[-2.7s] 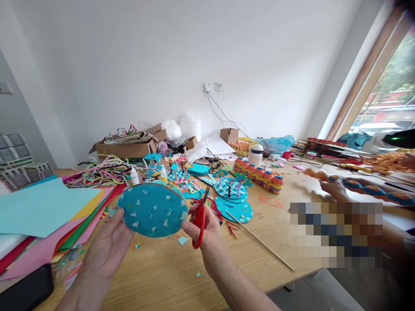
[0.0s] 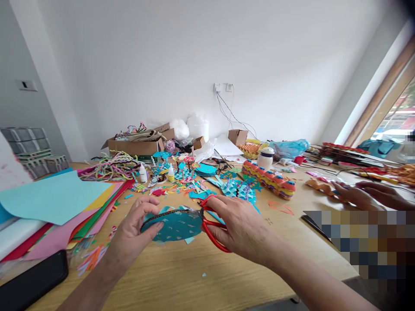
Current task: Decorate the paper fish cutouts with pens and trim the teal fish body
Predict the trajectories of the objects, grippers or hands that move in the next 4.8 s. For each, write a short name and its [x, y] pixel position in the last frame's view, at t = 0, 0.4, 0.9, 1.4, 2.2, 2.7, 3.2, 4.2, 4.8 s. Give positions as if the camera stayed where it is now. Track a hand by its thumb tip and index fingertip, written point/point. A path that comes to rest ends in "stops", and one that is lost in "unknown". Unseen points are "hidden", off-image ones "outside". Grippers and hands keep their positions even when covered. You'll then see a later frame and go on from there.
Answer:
teal oval fish body cutout: [173, 225] [173, 226] [173, 228] [174, 230] [174, 231] [175, 233] [175, 234] [177, 236] [171, 230]
red-handled scissors: [206, 219] [206, 219] [208, 224] [209, 227] [209, 230] [207, 231] [207, 229] [205, 229] [215, 226]
left hand: [160, 221]/[158, 216] [161, 223]/[161, 220] [160, 225]/[161, 223] [161, 225]/[163, 223] [162, 227]/[163, 226] [164, 228]/[163, 226] [167, 228]/[164, 226] [166, 230]/[167, 228] [156, 221]/[151, 217]
right hand: [205, 221]/[205, 213] [204, 221]/[205, 213] [206, 226]/[212, 222] [207, 228]/[216, 227] [208, 231]/[215, 229] [207, 233]/[213, 230] [207, 230]/[214, 231] [207, 233]/[215, 233] [211, 229]/[216, 226]

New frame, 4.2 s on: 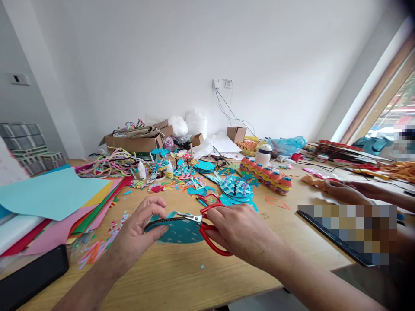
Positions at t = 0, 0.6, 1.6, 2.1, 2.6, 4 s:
teal oval fish body cutout: [176, 229] [170, 224] [171, 229] [169, 229] [167, 220] [151, 207]
red-handled scissors: [204, 223] [213, 219] [204, 226] [202, 223] [204, 208] [199, 217]
left hand: [166, 224]/[167, 222] [155, 215]/[150, 211] [155, 219]/[151, 214] [153, 219]/[150, 215] [153, 212]/[147, 209] [127, 205]/[120, 195]
right hand: [205, 226]/[213, 227] [209, 222]/[215, 220] [202, 228]/[210, 231] [201, 224]/[211, 228] [193, 214]/[199, 213] [181, 220]/[187, 214]

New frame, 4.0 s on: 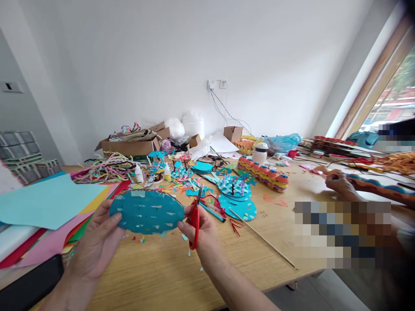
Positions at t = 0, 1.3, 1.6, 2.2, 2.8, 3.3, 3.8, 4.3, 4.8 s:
teal oval fish body cutout: [147, 212] [159, 214] [155, 216] [155, 221] [155, 225] stops
red-handled scissors: [196, 219] [199, 228] [194, 217] [189, 218] [188, 222] [187, 225] [188, 228] stops
left hand: [122, 211]/[116, 201] [135, 221]/[136, 222] [138, 211]/[135, 210] [142, 212]/[138, 211] [145, 217]/[142, 217] [145, 219]/[144, 220] [142, 220]/[143, 221] [142, 221]/[141, 224] [142, 220]/[144, 222]
right hand: [178, 223]/[184, 217] [198, 219]/[189, 223] [194, 214]/[195, 220] [188, 220]/[191, 211] [187, 225]/[191, 217] [188, 229]/[191, 221] [186, 231]/[195, 229] [187, 230]/[197, 230] [187, 232]/[193, 228]

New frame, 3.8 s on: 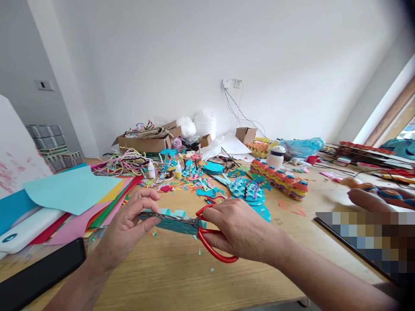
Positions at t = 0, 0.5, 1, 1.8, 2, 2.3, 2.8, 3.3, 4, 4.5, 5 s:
red-handled scissors: [202, 227] [202, 227] [202, 228] [208, 222] [204, 222] [209, 216] [205, 220] [205, 223] [207, 222] [202, 225] [202, 228]
left hand: [159, 214]/[159, 216] [158, 215]/[157, 218] [159, 215]/[160, 217] [155, 209]/[153, 210] [157, 210]/[156, 211] [153, 208]/[150, 208] [152, 207]/[148, 205] [153, 209]/[149, 208] [152, 208]/[148, 207] [157, 214]/[158, 215] [159, 216]/[160, 217]
right hand: [201, 230]/[210, 229] [202, 229]/[211, 230] [202, 231]/[207, 228] [206, 224]/[212, 223] [202, 225]/[206, 219] [207, 220]/[210, 213] [203, 224]/[207, 218] [203, 226]/[209, 225] [206, 224]/[209, 223] [200, 228]/[204, 224] [200, 231]/[205, 229]

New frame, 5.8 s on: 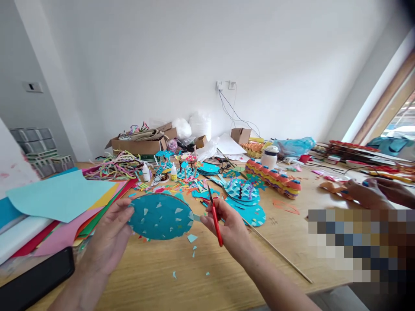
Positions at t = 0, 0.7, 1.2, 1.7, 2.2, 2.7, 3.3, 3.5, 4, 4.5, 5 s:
teal oval fish body cutout: [161, 216] [164, 213] [174, 218] [176, 217] [174, 216] [167, 223] [171, 218] [172, 220] [170, 219] [162, 218] [161, 224]
red-handled scissors: [215, 216] [207, 223] [213, 232] [211, 226] [208, 224] [202, 223] [210, 212] [212, 215] [210, 216] [197, 233] [198, 228]
left hand: [136, 208]/[130, 202] [136, 208]/[132, 203] [138, 221]/[135, 212] [144, 223]/[151, 224] [149, 222]/[156, 219] [152, 220]/[155, 219] [146, 213]/[141, 205] [148, 216]/[147, 210] [149, 212]/[146, 211] [142, 210]/[140, 210] [145, 216]/[145, 214]
right hand: [199, 215]/[209, 216] [188, 225]/[194, 219] [213, 228]/[205, 229] [211, 224]/[204, 225] [211, 220]/[204, 226] [199, 223]/[201, 227] [193, 221]/[202, 217] [194, 222]/[202, 217] [192, 222]/[200, 219] [193, 231]/[201, 232] [196, 228]/[199, 222]

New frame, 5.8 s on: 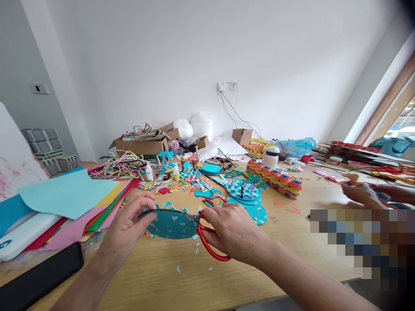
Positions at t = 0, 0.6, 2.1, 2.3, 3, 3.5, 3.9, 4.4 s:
teal oval fish body cutout: [169, 224] [172, 228] [182, 245] [182, 245] [179, 242] [173, 226] stops
red-handled scissors: [202, 225] [209, 224] [203, 236] [203, 235] [201, 233] [214, 220] [208, 222] [206, 223]
left hand: [154, 212]/[154, 212] [157, 213]/[156, 213] [162, 218]/[159, 220] [162, 219]/[159, 219] [160, 219]/[158, 220] [151, 208]/[148, 207] stops
right hand: [201, 227]/[208, 225] [208, 224]/[213, 220] [202, 239]/[209, 234] [203, 238]/[210, 236] [200, 233]/[208, 232] [209, 222]/[215, 223] [204, 226]/[206, 221] [202, 225]/[208, 224]

